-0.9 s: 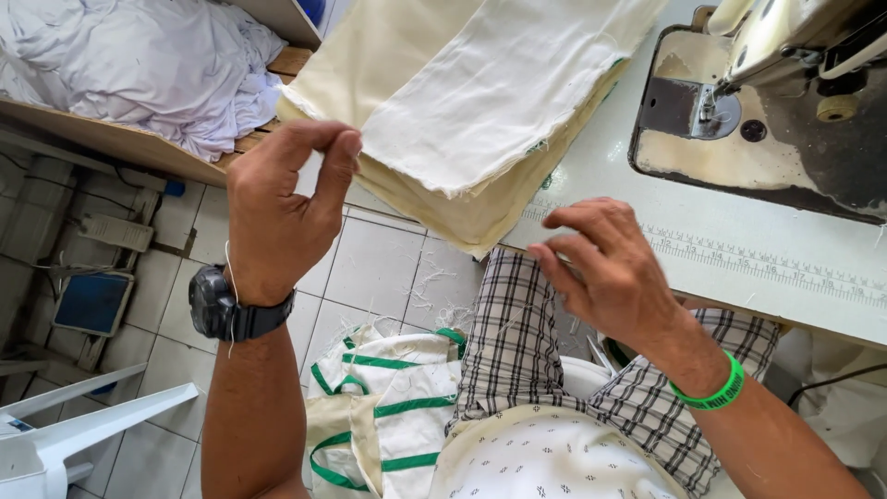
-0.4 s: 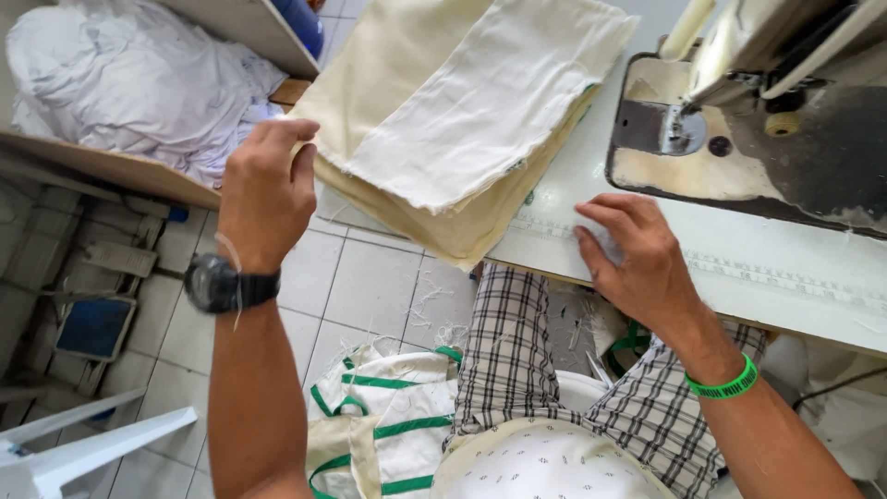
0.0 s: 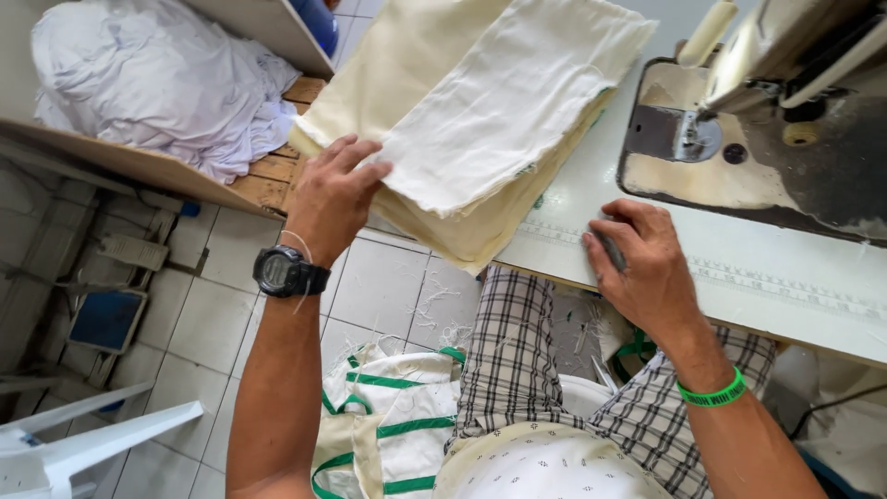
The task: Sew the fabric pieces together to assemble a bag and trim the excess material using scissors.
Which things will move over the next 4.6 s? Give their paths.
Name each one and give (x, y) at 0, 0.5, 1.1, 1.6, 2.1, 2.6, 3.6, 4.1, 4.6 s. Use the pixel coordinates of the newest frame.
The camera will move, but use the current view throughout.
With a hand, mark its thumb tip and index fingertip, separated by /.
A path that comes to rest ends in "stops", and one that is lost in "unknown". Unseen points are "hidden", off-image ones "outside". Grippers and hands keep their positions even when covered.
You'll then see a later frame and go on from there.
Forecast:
cream and white fabric bag with green handles: (464, 118) (448, 124) (399, 143) (480, 130) (477, 126) (491, 112) (535, 123) stops
black-handled scissors: hidden outside outside outside outside outside (850, 245) (753, 278) (533, 242)
left hand: (381, 173)/(391, 160) (249, 61)/(273, 51) outside (371, 49)/(367, 39) (497, 244)/(494, 234) (503, 179)/(453, 131) (430, 140)/(425, 126) (451, 220)/(448, 218) (445, 218)/(445, 215)
right hand: (586, 237)/(592, 222) (590, 235)/(596, 224) (591, 234)/(595, 222) (593, 238)/(600, 226) (590, 241)/(599, 229) outside unknown

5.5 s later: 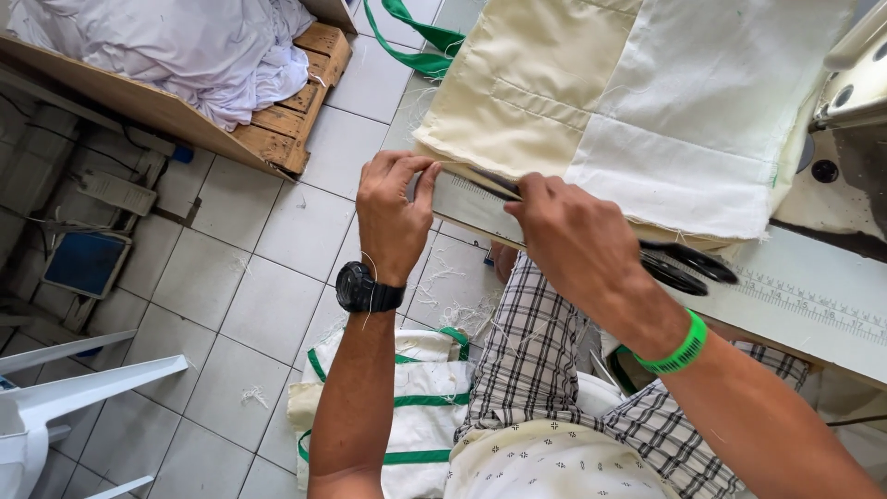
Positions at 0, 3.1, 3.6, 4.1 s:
cream and white fabric bag with green handles: (610, 104) (730, 454) outside (590, 406)
black-handled scissors: (610, 238) outside stops
right hand: (518, 203)/(526, 193) outside outside (795, 496)/(822, 490)

